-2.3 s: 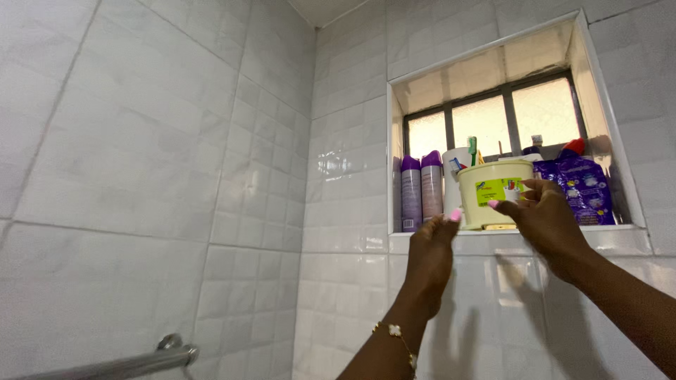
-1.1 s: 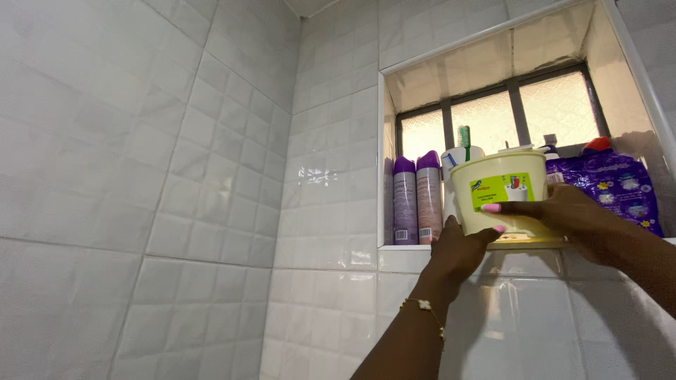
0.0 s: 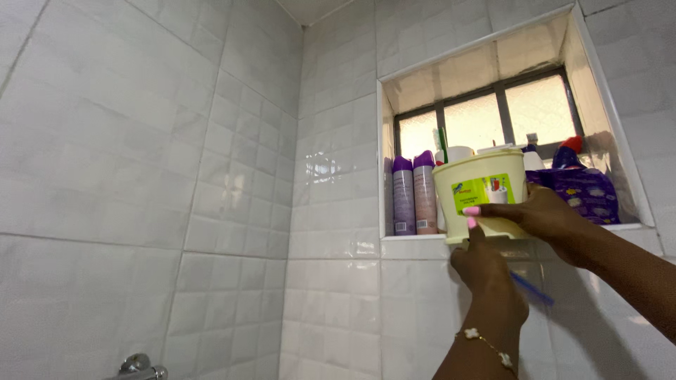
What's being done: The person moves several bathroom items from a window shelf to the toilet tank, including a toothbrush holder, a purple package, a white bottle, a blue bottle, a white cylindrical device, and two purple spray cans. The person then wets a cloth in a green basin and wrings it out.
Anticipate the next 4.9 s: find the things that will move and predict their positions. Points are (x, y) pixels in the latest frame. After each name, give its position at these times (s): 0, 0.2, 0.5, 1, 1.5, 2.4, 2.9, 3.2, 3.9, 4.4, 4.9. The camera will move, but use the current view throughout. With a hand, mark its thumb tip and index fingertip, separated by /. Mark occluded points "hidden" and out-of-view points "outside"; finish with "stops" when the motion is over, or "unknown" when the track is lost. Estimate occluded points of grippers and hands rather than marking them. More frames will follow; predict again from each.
pale yellow toothbrush holder: (482, 197) (488, 198) (495, 203) (507, 244) (504, 321) (516, 345) (524, 361) outside outside outside outside
blue toothbrush: (518, 280) (526, 273) (515, 286) (505, 346) outside outside outside outside hidden hidden hidden
left hand: (470, 226)/(471, 250) (480, 229)/(494, 239) (474, 244)/(493, 247) (496, 310)/(505, 297) outside/(491, 379) outside outside outside outside outside outside
right hand: (471, 212)/(487, 216) (480, 214)/(493, 218) (480, 217)/(493, 224) (499, 257)/(512, 269) (494, 338)/(518, 339) (509, 362)/(527, 362) (515, 377)/(532, 377) outside outside outside outside

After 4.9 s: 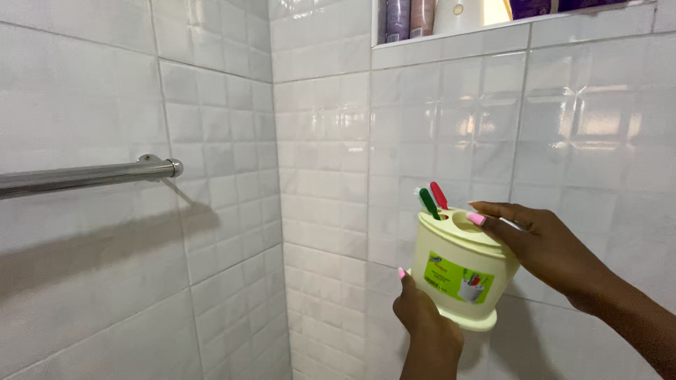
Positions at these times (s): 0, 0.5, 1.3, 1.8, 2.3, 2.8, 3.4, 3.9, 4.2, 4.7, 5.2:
pale yellow toothbrush holder: (463, 270) (454, 283) outside outside outside outside outside stops
left hand: (402, 274)/(425, 270) (401, 290)/(423, 289) outside outside outside outside outside (404, 292)/(432, 302) (427, 197)/(456, 207) (384, 53)/(475, 58) outside
right hand: (477, 216)/(475, 209) (476, 234)/(491, 217) (486, 370)/(511, 345) outside outside outside outside (549, 300)/(530, 290) (569, 177)/(528, 185) outside/(585, 38) outside

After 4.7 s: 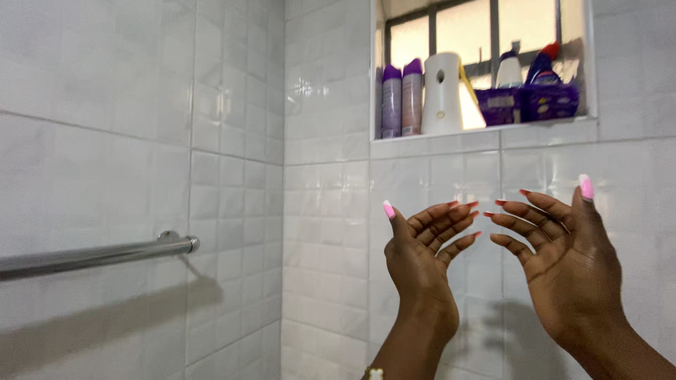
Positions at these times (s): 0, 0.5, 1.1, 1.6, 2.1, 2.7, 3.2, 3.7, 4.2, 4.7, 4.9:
purple plastic package: (526, 104) (526, 104) (514, 116) (510, 118) (512, 109) (524, 116) (533, 158) (558, 279) outside outside outside
left hand: (381, 205)/(448, 210) (395, 137)/(446, 142) (443, 113)/(434, 130) (484, 147)/(441, 132) (496, 140)/(446, 136) (495, 110)/(496, 125) (476, 139)/(491, 163) (502, 260)/(511, 271) outside outside outside
right hand: (591, 187)/(527, 198) (590, 111)/(532, 131) (522, 104)/(541, 100) (517, 140)/(543, 98) (546, 93)/(554, 92) (546, 86)/(556, 81) (590, 133)/(607, 134) (632, 276)/(628, 299) outside outside outside

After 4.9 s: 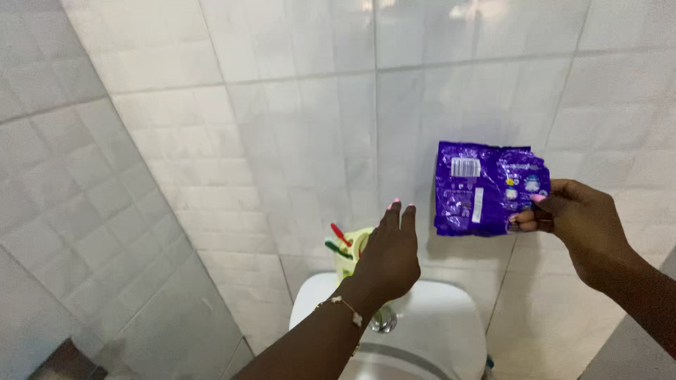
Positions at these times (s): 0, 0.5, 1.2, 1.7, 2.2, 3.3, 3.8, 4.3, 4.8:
purple plastic package: (490, 190) (468, 271) (436, 273) (436, 273) hidden hidden hidden hidden hidden
left hand: (401, 252)/(407, 205) (404, 302)/(412, 259) (415, 313)/(416, 273) (422, 218)/(419, 195) outside outside outside outside outside
right hand: (539, 194)/(531, 196) (507, 276)/(501, 275) (463, 282)/(477, 268) (481, 163)/(468, 168) outside outside outside outside outside

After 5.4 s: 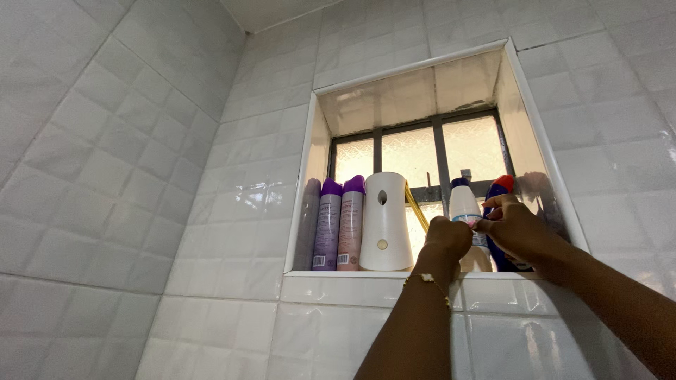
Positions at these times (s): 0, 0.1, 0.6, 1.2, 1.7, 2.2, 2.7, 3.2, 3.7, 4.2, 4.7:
white bottle with dark blue cap: (467, 222) (467, 222) (466, 219) (469, 209) (464, 200) (457, 205) (443, 259) outside hidden hidden hidden
left hand: (471, 222)/(455, 231) (473, 223)/(457, 233) (478, 223)/(459, 232) (491, 226)/(464, 228) (480, 213)/(451, 210) (476, 226)/(438, 215) (465, 300)/(414, 268) outside/(446, 368) outside unknown
right hand: (472, 223)/(489, 210) (473, 221)/(487, 209) (478, 223)/(487, 218) (471, 214)/(496, 204) (487, 204)/(480, 208) (492, 216)/(478, 227) (443, 228)/(448, 247) (467, 325)/(476, 317) outside outside unknown

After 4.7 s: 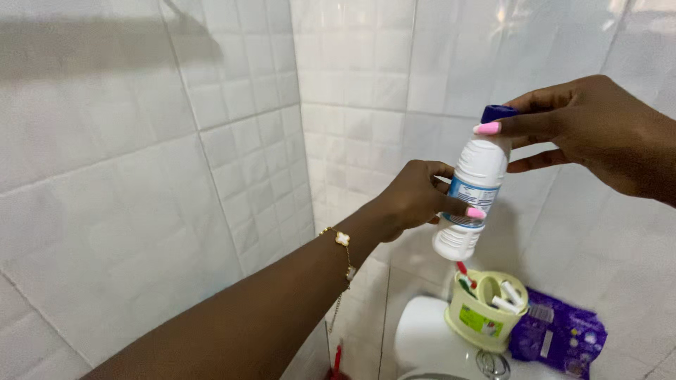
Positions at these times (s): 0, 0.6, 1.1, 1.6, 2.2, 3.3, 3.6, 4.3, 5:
white bottle with dark blue cap: (473, 186) (420, 273) (429, 289) (443, 297) (445, 298) (449, 246) hidden hidden hidden
left hand: (475, 216)/(465, 188) (428, 286)/(422, 265) (428, 325)/(407, 291) (453, 328)/(452, 309) (451, 320)/(435, 292) (477, 53)/(505, 50) outside outside outside
right hand: (488, 133)/(498, 137) (423, 239)/(439, 234) (424, 265)/(441, 251) (442, 280)/(458, 264) (443, 283)/(456, 258) outside/(531, 25) outside unknown

